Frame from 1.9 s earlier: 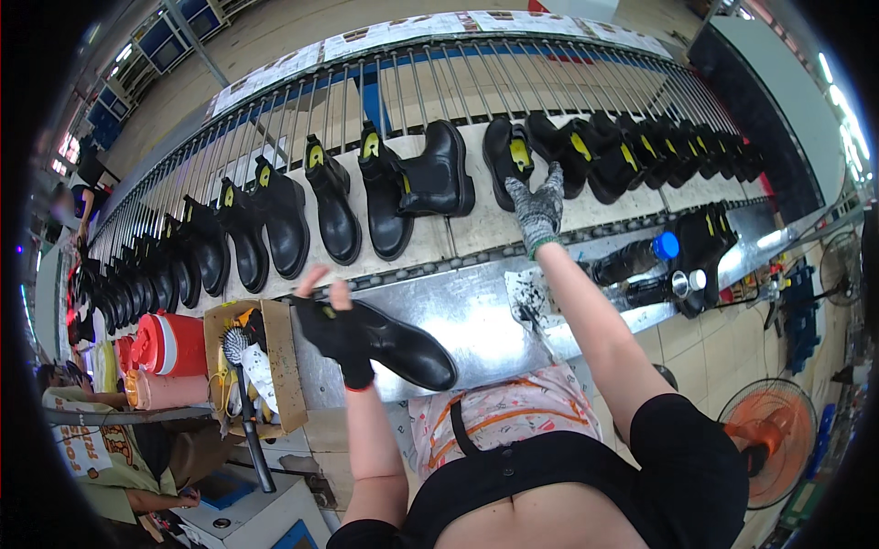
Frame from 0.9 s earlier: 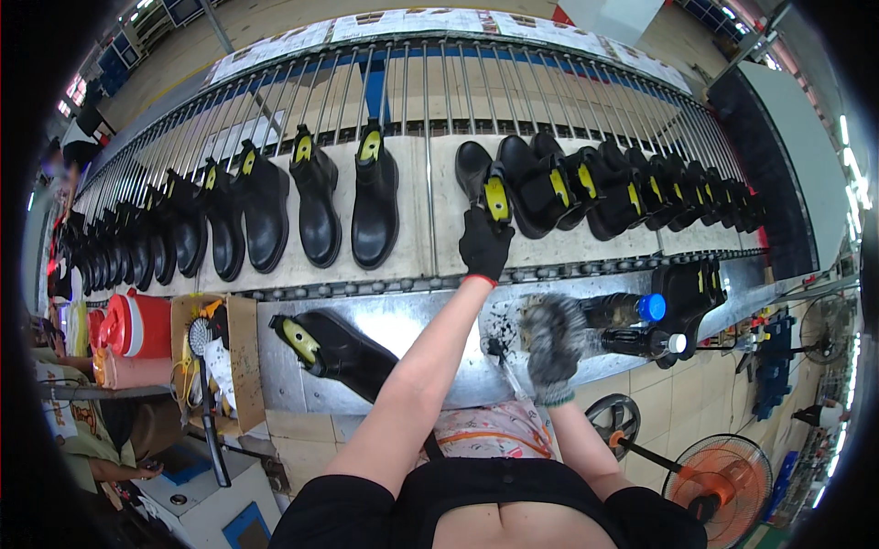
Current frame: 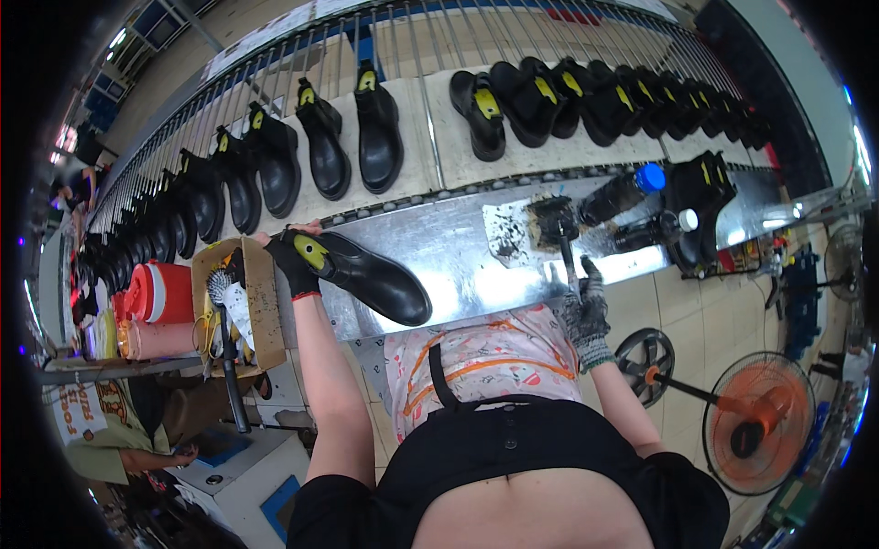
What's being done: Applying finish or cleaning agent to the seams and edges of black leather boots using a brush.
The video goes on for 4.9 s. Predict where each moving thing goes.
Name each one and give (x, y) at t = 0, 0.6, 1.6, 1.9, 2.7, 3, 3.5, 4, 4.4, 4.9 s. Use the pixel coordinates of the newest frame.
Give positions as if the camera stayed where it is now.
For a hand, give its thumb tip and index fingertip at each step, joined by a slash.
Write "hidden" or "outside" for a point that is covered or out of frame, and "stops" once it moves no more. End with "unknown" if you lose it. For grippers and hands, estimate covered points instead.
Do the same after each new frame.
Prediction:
black leather ankle boot: (360, 277) (386, 258) (434, 270) (427, 268) (409, 263) (387, 256) (373, 255) (386, 250) (401, 244) (414, 254)
pen-style applicator brush: (569, 261) (572, 281) (508, 238) (504, 241) (468, 237) (448, 249) (451, 266) (488, 282) (506, 281) (517, 257)
left hand: (254, 236)/(309, 231) (258, 249)/(333, 250) (315, 267)/(408, 286) unknown
right hand: (567, 286)/(576, 266) (561, 294)/(563, 286) (534, 318)/(526, 261) (538, 337)/(517, 267) (504, 324)/(481, 260) (476, 307)/(453, 272) (480, 286)/(464, 283) (518, 268)/(489, 285) (550, 248)/(504, 271) (538, 244)/(518, 255)

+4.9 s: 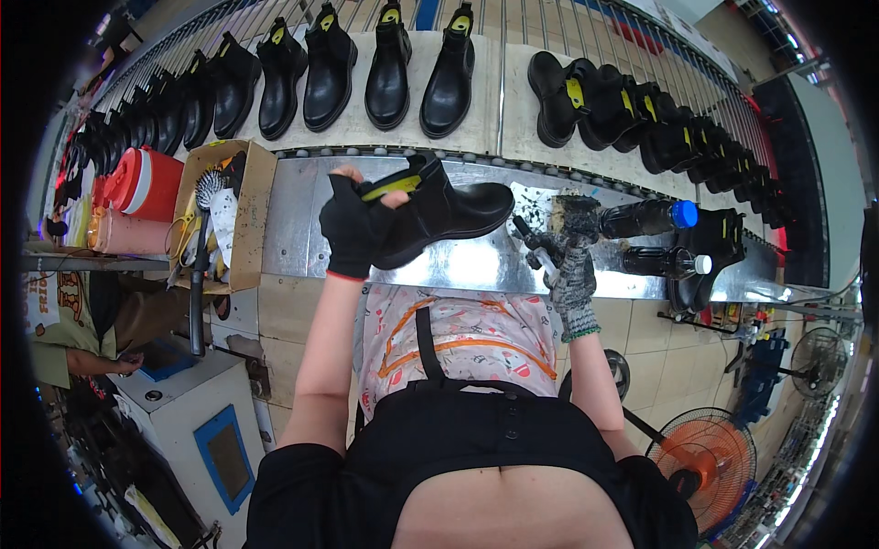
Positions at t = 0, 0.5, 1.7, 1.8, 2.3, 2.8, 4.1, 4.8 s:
black leather ankle boot: (433, 209) (452, 230) (466, 230) (463, 229) (460, 217) (465, 201) (541, 83) (541, 83)
black leather ankle boot: (448, 77) (448, 77) (448, 77) (448, 77) (448, 77) (448, 77) (463, 87) (381, 178)
pen-style applicator brush: (534, 244) (524, 244) (540, 303) (541, 301) (537, 292) (594, 251) (567, 280) (567, 268)
left hand: (410, 194)/(356, 177) (436, 252)/(382, 234) (452, 270)/(449, 249) (449, 265)/(451, 249) (435, 241)/(447, 236) (433, 223)/(449, 219) (475, 93)/(446, 79) (406, 184)/(393, 151)
right hand: (561, 239)/(535, 243) (534, 251)/(520, 243) (557, 327)/(546, 315) (559, 332)/(546, 319) (551, 337)/(542, 322) (566, 287)/(590, 258) (557, 281)/(562, 264) (554, 275)/(554, 269)

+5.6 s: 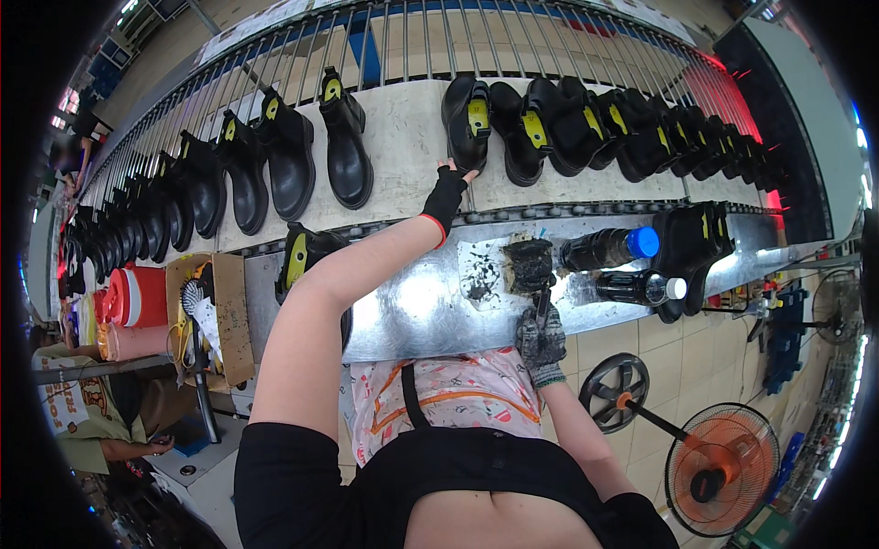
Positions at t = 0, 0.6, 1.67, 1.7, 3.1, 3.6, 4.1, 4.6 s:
black leather ankle boot: (313, 268) (313, 268) (326, 297) (328, 297) (367, 340) (335, 308) (313, 277) (331, 264)
pen-style applicator brush: (543, 307) (546, 300) (541, 320) (540, 320) (455, 318) (418, 299) (388, 294) (416, 307)
left hand: (452, 187)/(471, 169) (445, 302)/(458, 269) (264, 257)/(309, 255) (260, 268)/(307, 261) (288, 378)/(356, 344) (240, 314)/(309, 301) (217, 258)/(268, 256) (227, 220)/(270, 223)
right hand: (527, 316)/(536, 303) (528, 314)/(532, 309) (539, 335)/(544, 312) (537, 333)/(544, 311) (474, 412)/(466, 347) (446, 379)/(424, 329) (418, 330)/(401, 318) (434, 316)/(424, 314)

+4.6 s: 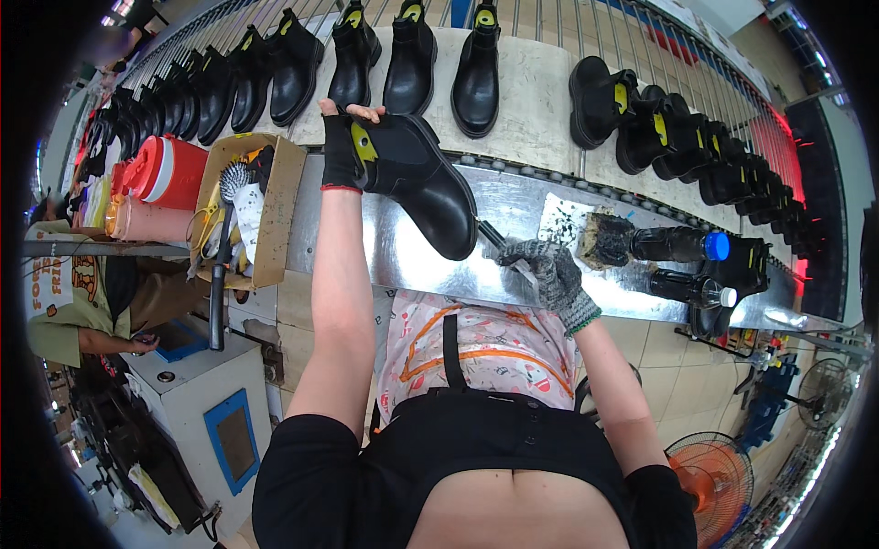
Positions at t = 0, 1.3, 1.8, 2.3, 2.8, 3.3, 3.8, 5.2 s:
black leather ankle boot: (416, 181) (457, 215) (475, 234) (465, 239) (471, 237) (479, 230) (492, 209) (569, 97)
black leather ankle boot: (477, 74) (477, 74) (477, 74) (477, 74) (477, 74) (477, 74) (477, 74) (469, 121)
pen-style applicator brush: (504, 247) (550, 242) (540, 245) (526, 276) (537, 314) (552, 323) (602, 291) (587, 290)
left hand: (313, 103)/(362, 120) (437, 212)/(379, 193) (459, 273)/(415, 253) (435, 306)/(426, 272) (457, 309)/(448, 288) (466, 288)/(466, 267) (472, 256)/(470, 228) (469, 144)/(441, 107)
right hand: (527, 260)/(504, 258) (559, 238)/(543, 240) (561, 246)/(532, 248) (530, 283)/(522, 274) (548, 334)/(539, 324) (559, 365)/(553, 347) (578, 311)/(608, 282) (573, 289)/(588, 275)

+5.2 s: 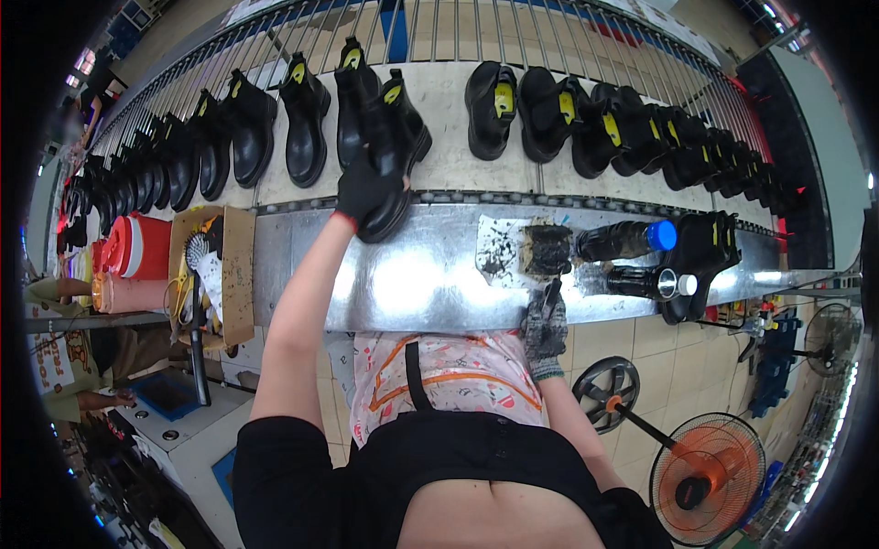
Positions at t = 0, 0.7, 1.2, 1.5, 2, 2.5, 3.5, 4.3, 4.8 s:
black leather ankle boot: (393, 158) (336, 255) (336, 255) (336, 255) (336, 255) (336, 255) (345, 257) (380, 275) (368, 266)
pen-style applicator brush: (551, 299) (553, 297) (547, 308) (548, 308) (547, 296) (547, 293) (534, 307) (450, 263) (445, 260)
left hand: (398, 180)/(368, 148) (485, 206)/(467, 175) (493, 172)/(472, 142) (492, 170)/(475, 143) (478, 191)/(457, 188) (479, 232)/(475, 239) (296, 154)/(336, 205) (274, 235)/(350, 280) unknown
right hand: (535, 300)/(548, 284) (537, 299)/(547, 287) (531, 313)/(544, 293) (525, 315)/(543, 294) (525, 306)/(546, 283) (528, 299)/(542, 288) (537, 312)/(538, 296) (467, 350)/(455, 294) (462, 349)/(451, 287)

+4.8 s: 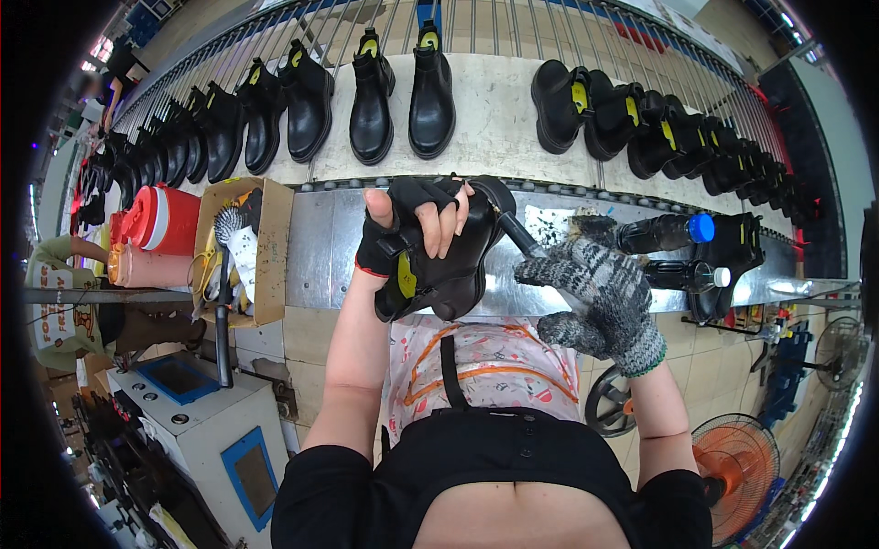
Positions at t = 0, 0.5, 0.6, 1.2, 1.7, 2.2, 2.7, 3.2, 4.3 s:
black leather ankle boot: (433, 243) (420, 235) (411, 231) (385, 226) (388, 225) (402, 219) (426, 209) (429, 215) (471, 266)
pen-style applicator brush: (523, 239) (487, 221) (475, 219) (442, 237) (459, 255) (493, 279) (527, 269) (545, 257) (534, 276)
right hand: (533, 330)/(528, 266) (509, 296)/(490, 253) (497, 275)/(476, 245) (455, 288)/(448, 260) (484, 292)/(469, 275) (511, 312)/(501, 295) (576, 238)/(526, 257) (553, 249)/(551, 249) (546, 284)/(537, 278)

